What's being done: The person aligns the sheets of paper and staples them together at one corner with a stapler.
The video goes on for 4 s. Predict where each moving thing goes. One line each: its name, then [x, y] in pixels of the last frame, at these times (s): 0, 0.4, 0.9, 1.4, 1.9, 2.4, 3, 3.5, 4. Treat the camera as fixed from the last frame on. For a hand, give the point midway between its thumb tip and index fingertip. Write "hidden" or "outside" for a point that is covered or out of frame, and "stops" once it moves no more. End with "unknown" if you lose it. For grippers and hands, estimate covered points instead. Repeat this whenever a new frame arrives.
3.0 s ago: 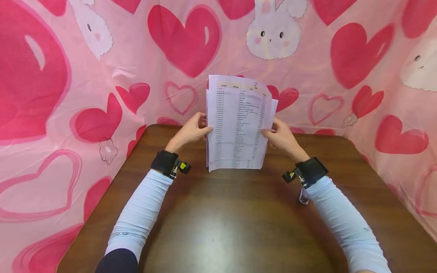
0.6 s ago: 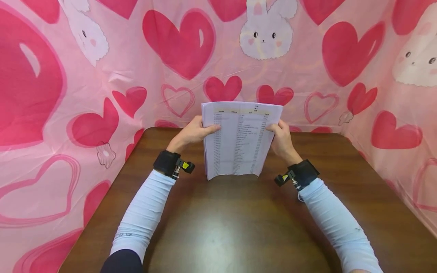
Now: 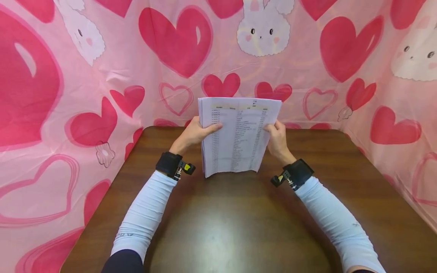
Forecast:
stack of printed paper sheets: [236, 136] [233, 137] [233, 159] [233, 178] [233, 185] [233, 187] [232, 190] stops
left hand: [219, 123] [217, 124] [212, 137] [209, 159] [207, 167] [207, 170] [202, 172] [202, 165] unknown
right hand: [259, 122] [256, 121] [254, 138] [251, 160] [250, 170] [252, 170] stops

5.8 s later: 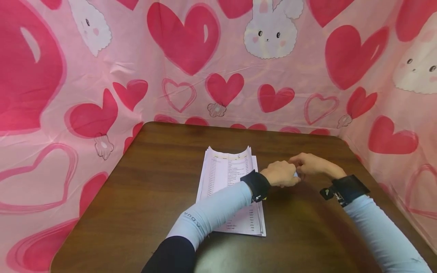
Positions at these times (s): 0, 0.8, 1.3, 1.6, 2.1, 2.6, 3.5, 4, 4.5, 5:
stack of printed paper sheets: [228, 184] [228, 184] [228, 184] [228, 184] [230, 190] [232, 192] [234, 193] [236, 198] [240, 201] [240, 202]
small lavender stapler: [297, 174] [245, 140] [243, 144] stops
left hand: [293, 183] [244, 144] [239, 151] [233, 144] [211, 146] [207, 155] [205, 157] [210, 157] [209, 160] [207, 163]
right hand: [290, 170] [242, 137] [237, 143] [241, 136] [246, 148] [249, 161] [244, 158] [223, 157] [240, 164] [254, 163]

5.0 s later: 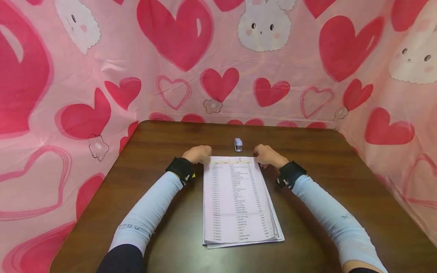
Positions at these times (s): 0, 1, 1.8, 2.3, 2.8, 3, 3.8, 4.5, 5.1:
stack of printed paper sheets: [238, 198] [224, 187] [225, 185] [228, 193] [227, 190] [226, 189] [216, 182] stops
left hand: [205, 160] [199, 147] [227, 142] [228, 151] [229, 152] [228, 152] [224, 147] [228, 130] [237, 142]
right hand: [251, 158] [243, 147] [240, 142] [241, 150] [240, 151] [241, 151] [240, 147] [236, 139] [237, 144]

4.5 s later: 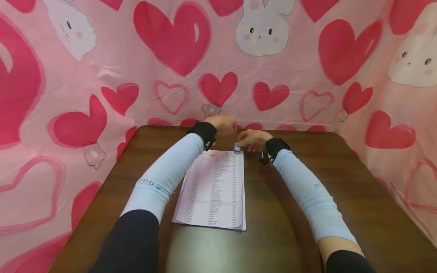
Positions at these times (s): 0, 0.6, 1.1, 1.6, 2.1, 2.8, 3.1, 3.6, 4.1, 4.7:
small lavender stapler: [237, 148] [238, 149] [238, 149] [238, 149] [238, 148] [238, 148] [239, 144] [242, 138] [258, 154] [261, 157]
left hand: [226, 135] [236, 146] [237, 145] [236, 146] [235, 146] [234, 145] [235, 149] [238, 141] [252, 156] unknown
right hand: [235, 144] [236, 149] [238, 149] [240, 151] [240, 152] [237, 140] [238, 146] [242, 140] [261, 156] unknown

